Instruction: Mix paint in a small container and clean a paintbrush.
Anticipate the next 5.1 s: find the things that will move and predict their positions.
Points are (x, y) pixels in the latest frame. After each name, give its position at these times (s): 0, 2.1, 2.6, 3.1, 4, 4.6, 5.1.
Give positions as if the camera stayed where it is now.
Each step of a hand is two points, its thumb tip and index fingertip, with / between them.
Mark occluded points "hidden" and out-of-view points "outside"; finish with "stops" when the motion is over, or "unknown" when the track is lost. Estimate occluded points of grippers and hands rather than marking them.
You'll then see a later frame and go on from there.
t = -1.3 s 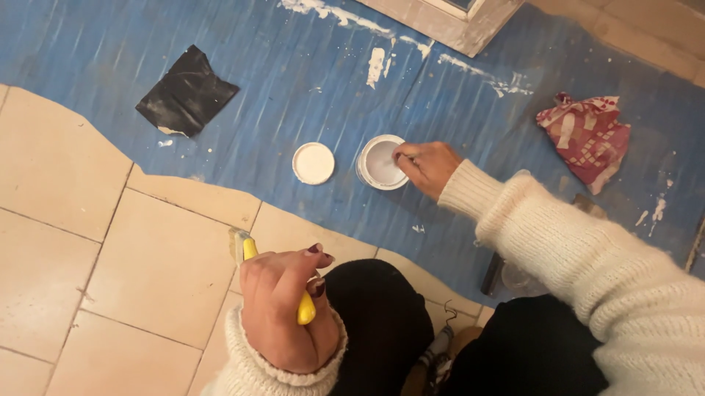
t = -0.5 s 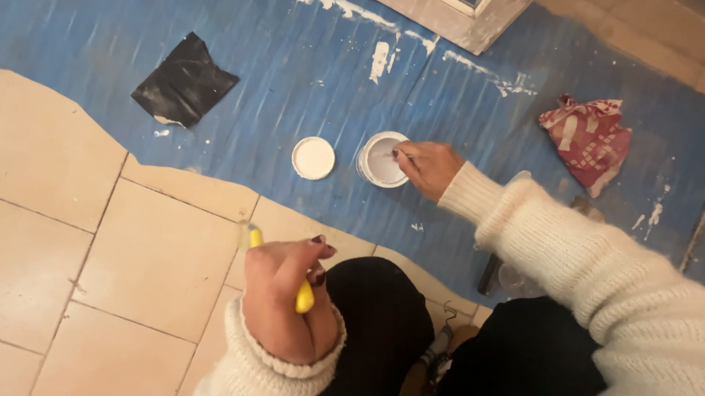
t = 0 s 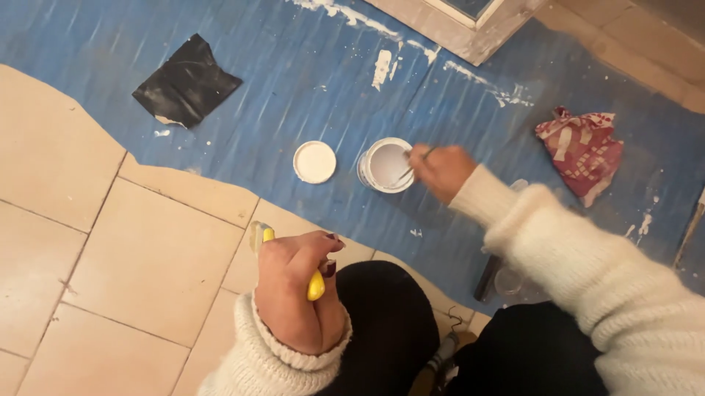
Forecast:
yellow-handled paintbrush: (272, 241) hidden (382, 184) (390, 172) (285, 161) (274, 180) (268, 163)
thin stirring stick: (416, 163) (466, 115) stops
clear plastic bottle: (513, 283) (513, 283) (513, 283) (506, 260) (408, 159) (385, 174) (384, 170)
white bottle cap: hidden (595, 307) (595, 307) (581, 255) (527, 167) (478, 177) (493, 181)
right hand: (415, 154)/(416, 160) (689, 245)/(678, 228) (546, 310)/(572, 293) (572, 266)/(587, 250) (500, 181)/(518, 159) (472, 189)/(480, 176) (480, 199)/(479, 179)

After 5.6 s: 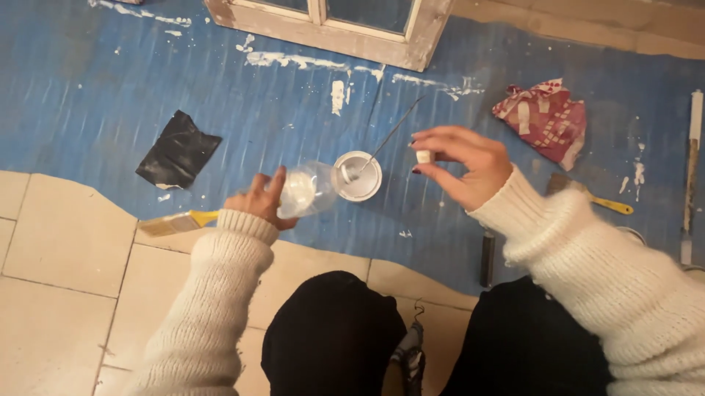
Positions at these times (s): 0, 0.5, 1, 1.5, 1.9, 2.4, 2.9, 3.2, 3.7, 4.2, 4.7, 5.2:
yellow-handled paintbrush: (204, 218) (207, 208) (213, 209) (222, 205) (224, 204) (232, 202) (236, 234) (255, 231) (257, 232) (258, 229) (258, 227) (269, 203)
clear plastic bottle: (305, 189) (289, 186) (288, 190) (291, 189) (291, 188) (298, 185) (311, 178) (332, 178) (344, 184) (347, 185) (346, 185) (381, 162)
white bottle cap: (424, 156) (429, 149) (437, 145) (442, 144) (446, 140) (449, 137) (445, 132) (414, 157) (405, 171) (392, 175) (388, 172) (466, 166)
left hand: (298, 225)/(285, 169) (284, 216)/(273, 166) (276, 204)/(276, 168) (283, 202)/(282, 165) (283, 206)/(282, 167) (291, 203)/(289, 160) (315, 213)/(289, 166) (333, 210)/(300, 158) (337, 220)/(315, 163) (339, 222)/(319, 165) (337, 223)/(319, 165) (365, 214)/(357, 134)
right hand: (417, 173)/(410, 151) (423, 163)/(420, 135) (427, 160)/(426, 133) (429, 160)/(427, 132) (431, 159)/(431, 130) (431, 158)/(431, 126) (432, 153)/(431, 122) (417, 174)/(410, 145) (410, 186)/(398, 169) (407, 191)/(391, 179) (417, 176)/(404, 161) (491, 195)/(473, 168)

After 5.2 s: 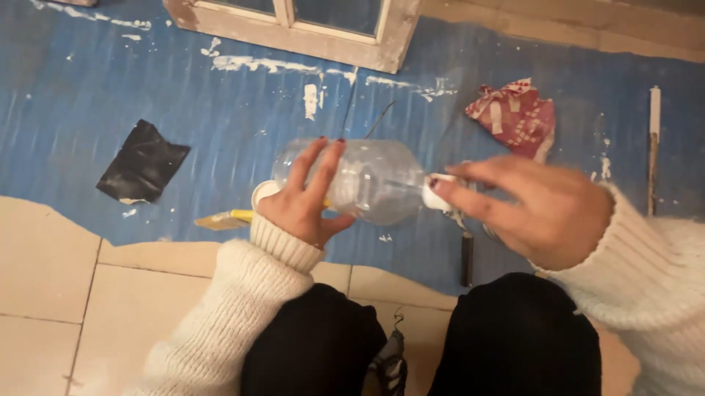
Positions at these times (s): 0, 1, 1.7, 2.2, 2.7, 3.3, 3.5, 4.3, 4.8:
yellow-handled paintbrush: (245, 217) (222, 319) (239, 280) (207, 280) (212, 283) (208, 283) (210, 280) stops
thin stirring stick: (374, 125) (374, 125) (315, 159) (333, 171) (331, 178) (333, 180) (326, 179) (319, 168) (313, 168)
clear plastic bottle: (355, 179) (500, 163) (485, 164) stops
white bottle cap: (438, 191) (537, 142) (528, 154) stops
left hand: (346, 222)/(333, 142) (282, 285)/(197, 258) (285, 253)/(227, 204) (286, 248)/(261, 206) (287, 236)/(273, 206) (289, 236)/(280, 214) (293, 234)/(284, 214) (297, 233)/(282, 212) (299, 232)/(276, 206)
right hand: (470, 201)/(451, 175) (526, 148)/(556, 150) (333, 164)/(333, 165) (349, 173)/(351, 174) (351, 178)/(353, 183) (355, 180)/(359, 179) (342, 183)/(354, 185) (338, 166)/(348, 174) (334, 172)/(344, 176)

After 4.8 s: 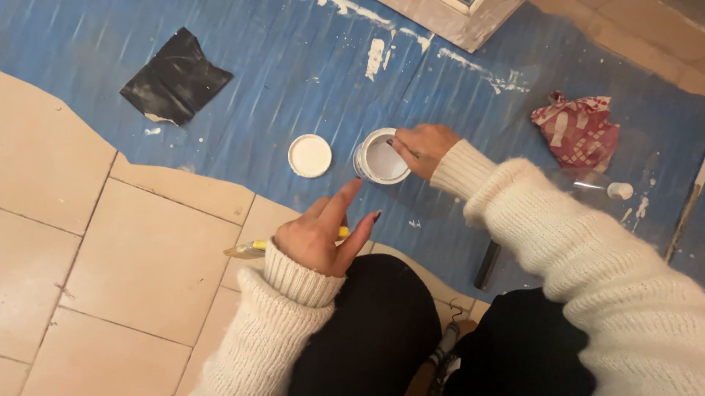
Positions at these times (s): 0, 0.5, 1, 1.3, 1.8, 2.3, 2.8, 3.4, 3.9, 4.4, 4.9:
thin stirring stick: (405, 148) (407, 163) (409, 164) (403, 167) (405, 160) (413, 151) (420, 151) (406, 165) (398, 153) (397, 153) (397, 160)
right hand: (392, 148)/(398, 154) (394, 157)/(414, 172) (395, 154)/(412, 167) (390, 156)/(405, 167) (389, 156)/(406, 166) (394, 152)/(405, 163) (402, 153)/(414, 163) (399, 157)/(411, 161) (391, 145)/(396, 151) stops

